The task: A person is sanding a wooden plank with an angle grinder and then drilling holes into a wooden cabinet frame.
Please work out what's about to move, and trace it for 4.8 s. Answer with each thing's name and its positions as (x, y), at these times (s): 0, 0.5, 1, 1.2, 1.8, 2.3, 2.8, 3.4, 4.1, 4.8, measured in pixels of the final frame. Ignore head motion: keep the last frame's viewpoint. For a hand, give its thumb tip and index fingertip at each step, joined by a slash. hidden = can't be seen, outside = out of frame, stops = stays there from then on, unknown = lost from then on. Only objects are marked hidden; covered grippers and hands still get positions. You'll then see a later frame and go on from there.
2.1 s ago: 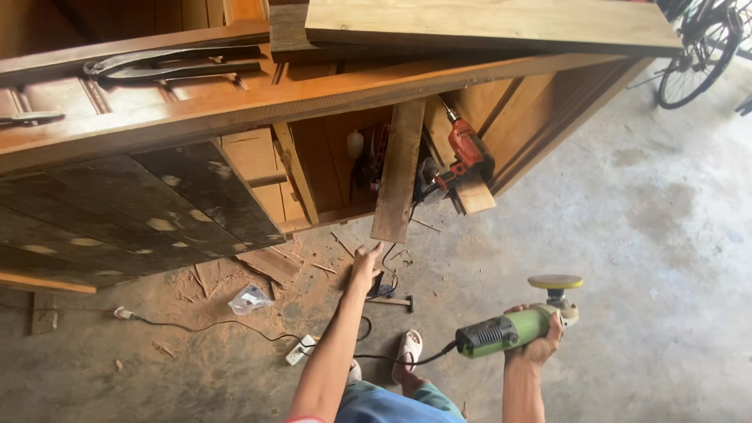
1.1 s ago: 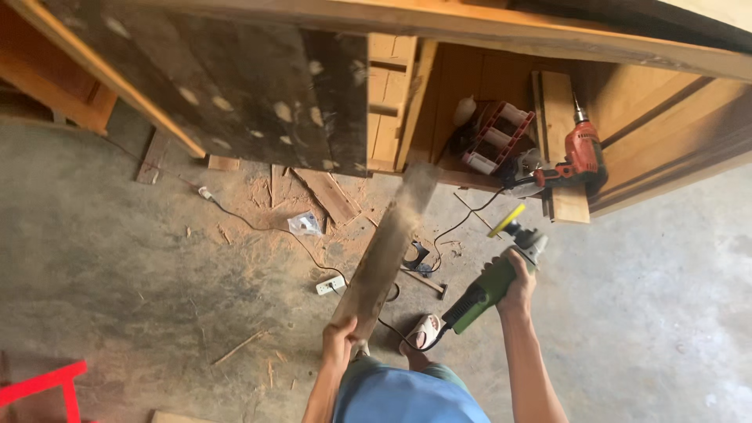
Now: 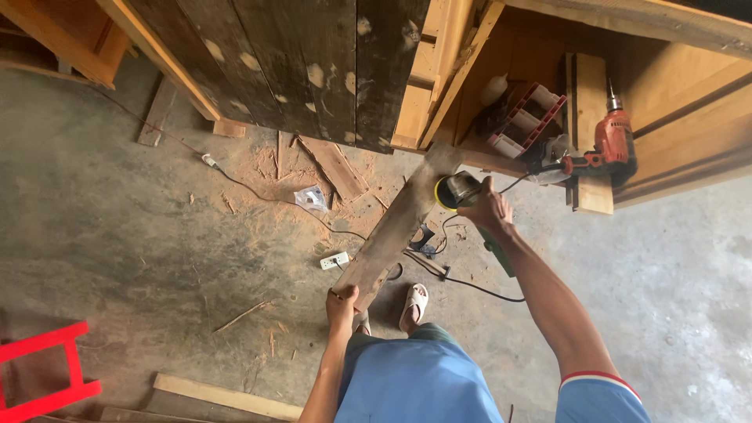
green angle grinder with yellow sanding disc: (479, 219) (474, 212) (473, 210) (479, 194) (453, 196) (448, 208) (467, 200) (464, 186) (470, 191) (475, 180)
left hand: (355, 284)/(339, 288) (352, 285)/(344, 291) (348, 282)/(341, 287) (347, 281)/(339, 285) (348, 284)/(339, 288) (352, 288)/(342, 294) (354, 288)/(346, 293) (362, 289)/(354, 294) stops
right hand: (454, 211)/(480, 190) (449, 207)/(471, 177) (449, 207)/(468, 174) (461, 183)/(486, 160) (434, 201)/(449, 160) (435, 210)/(439, 180) (452, 190)/(460, 166) (441, 175)/(465, 143) (448, 182)/(474, 159) (458, 164)/(487, 141)

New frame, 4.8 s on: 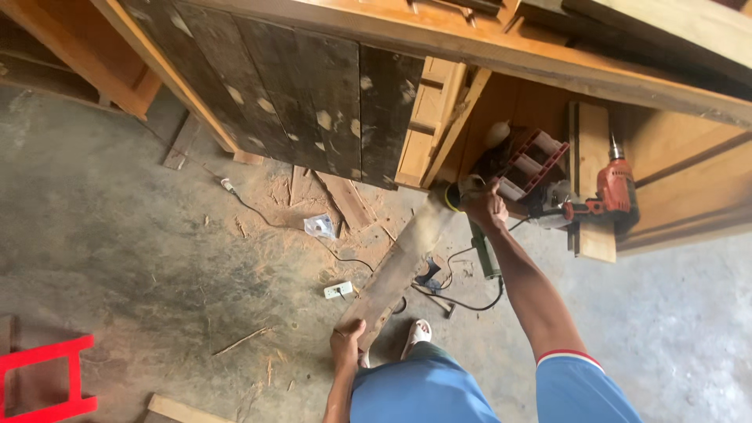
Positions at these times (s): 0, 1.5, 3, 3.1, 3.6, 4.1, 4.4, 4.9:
green angle grinder with yellow sanding disc: (478, 223) (467, 247) (483, 251) (483, 246) (463, 268) (470, 237) (443, 258) (468, 230)
left hand: (364, 322)/(358, 330) (362, 313)/(343, 316) (349, 303)/(334, 308) (347, 302)/(334, 309) (347, 304)/(334, 310) (347, 305)/(332, 311) (348, 307)/(334, 312) (355, 310)/(339, 312)
right hand: (461, 207)/(491, 187) (439, 230)/(470, 211) (458, 236)/(489, 215) (462, 230)/(490, 210) (433, 263)/(454, 237) (432, 221)/(475, 185) (418, 254)/(436, 220) (446, 216)/(476, 194)

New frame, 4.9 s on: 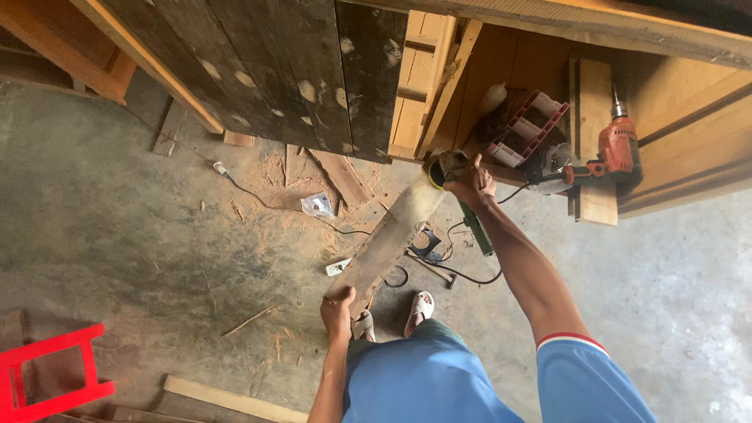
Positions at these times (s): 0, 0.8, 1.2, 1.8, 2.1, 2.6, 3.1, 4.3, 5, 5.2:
short wooden plank: (391, 234) (394, 234) (394, 235) (396, 232) (394, 229) (393, 230) (388, 225) (386, 225) (395, 227) (404, 224)
green angle grinder with yellow sanding disc: (465, 201) (479, 194) (451, 210) (480, 204) (463, 222) (483, 213) (454, 249) (465, 230) (506, 279) (515, 303)
left hand: (355, 288)/(339, 291) (355, 289)/(348, 292) (353, 291)/(346, 294) (352, 286)/(338, 290) (347, 282)/(332, 289) (345, 281)/(331, 286) (341, 273)/(325, 279) (337, 273)/(324, 278) (350, 264)/(339, 259) (373, 241)/(355, 255)
right hand: (442, 188)/(472, 164) (464, 173)/(490, 151) (428, 199)/(447, 170) (455, 192)/(488, 162) (434, 217)/(463, 176) (458, 204)/(485, 173) (429, 248)/(446, 221) (435, 221)/(458, 189) (525, 254)/(529, 259) (544, 279)/(534, 281)

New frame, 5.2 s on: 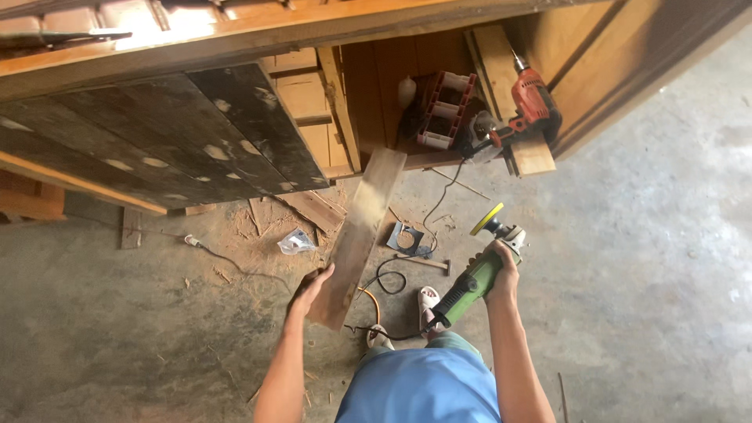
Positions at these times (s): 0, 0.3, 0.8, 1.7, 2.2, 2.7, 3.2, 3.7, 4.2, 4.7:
short wooden plank: (358, 237) (365, 230) (292, 241) (347, 217) (352, 226) (366, 240) (362, 247) (359, 246) stops
green angle grinder with yellow sanding disc: (479, 275) (500, 294) (499, 304) (547, 288) (515, 267) (434, 248) (399, 252) (426, 200) (422, 230) (422, 213)
left hand: (334, 264)/(322, 283) (328, 286)/(327, 288) (260, 241)/(267, 237) (354, 233)/(350, 234) (311, 299)/(308, 297) (344, 306)/(335, 311) (337, 309)/(330, 315) (332, 312)/(323, 317) (328, 311)/(317, 319) (326, 311)/(315, 321)
right hand: (496, 243)/(490, 248) (524, 264)/(518, 269) (520, 279)/(516, 283) (574, 264)/(565, 266) (527, 239)/(521, 243) (404, 249)/(421, 220) (377, 265)/(388, 229) (402, 196)/(417, 167) (389, 233)/(404, 195) (393, 217)/(404, 181)

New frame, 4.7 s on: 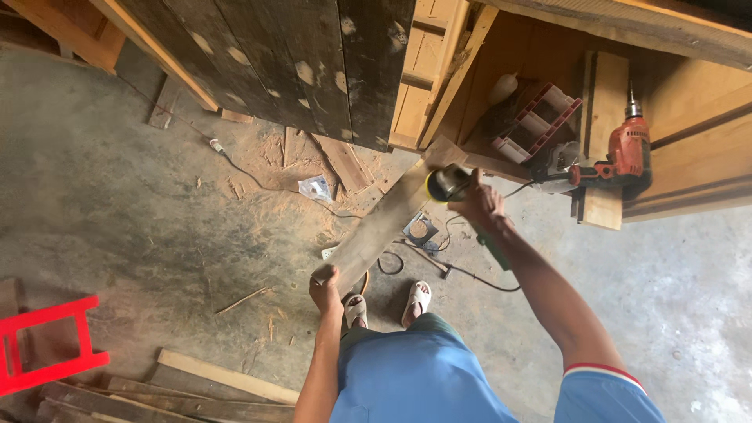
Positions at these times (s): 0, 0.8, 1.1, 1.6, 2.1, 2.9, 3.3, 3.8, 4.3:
green angle grinder with yellow sanding disc: (474, 215) (421, 240) (430, 225) (465, 196) (453, 205) (442, 211) (447, 228) (401, 251) (440, 218)
left hand: (339, 267)/(324, 271) (337, 265)/(320, 272) (339, 268)/(325, 275) (342, 269)/(325, 275) (341, 270)/(328, 276) (343, 271)/(328, 279) (345, 281)/(330, 277) stops
right hand: (444, 206)/(470, 176) (393, 242)/(405, 195) (405, 229)/(422, 191) (441, 181)/(475, 149) (422, 194)/(459, 156) (412, 205)/(444, 167) (416, 221)/(448, 182) (371, 259)/(387, 214) (415, 207)/(442, 173)

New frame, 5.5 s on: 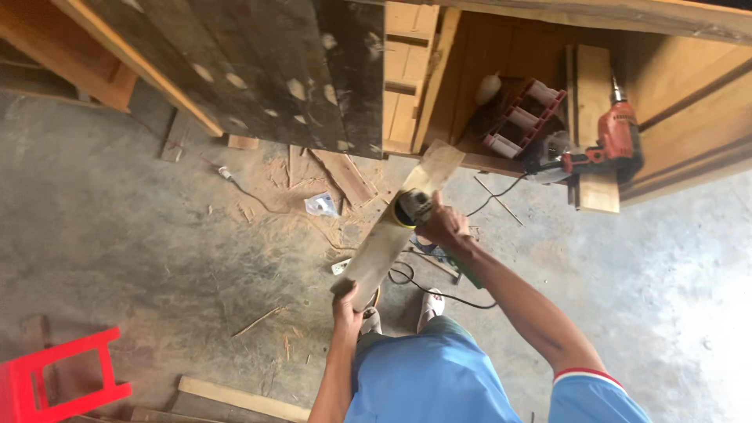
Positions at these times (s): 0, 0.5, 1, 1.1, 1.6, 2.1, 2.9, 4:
short wooden plank: (397, 226) (392, 233) (386, 230) (386, 228) (385, 230) (387, 226) (392, 223) (383, 218)
green angle grinder with yellow sanding disc: (442, 236) (460, 195) (448, 202) (442, 208) (458, 189) (442, 214) (437, 219) (398, 255)
left hand: (361, 279)/(352, 279) (349, 284)/(338, 285) (345, 285)/(330, 283) (344, 285)/(330, 283) (342, 283)/(327, 282) (340, 280)/(326, 279) (327, 272)/(322, 273) (300, 267)/(318, 268)
right hand: (412, 235)/(434, 194) (432, 188)/(469, 146) (428, 194)/(432, 156) (422, 207)/(432, 167) (439, 180)/(458, 144) (424, 209)/(432, 178) (420, 193)/(423, 186) (366, 260)/(385, 216)

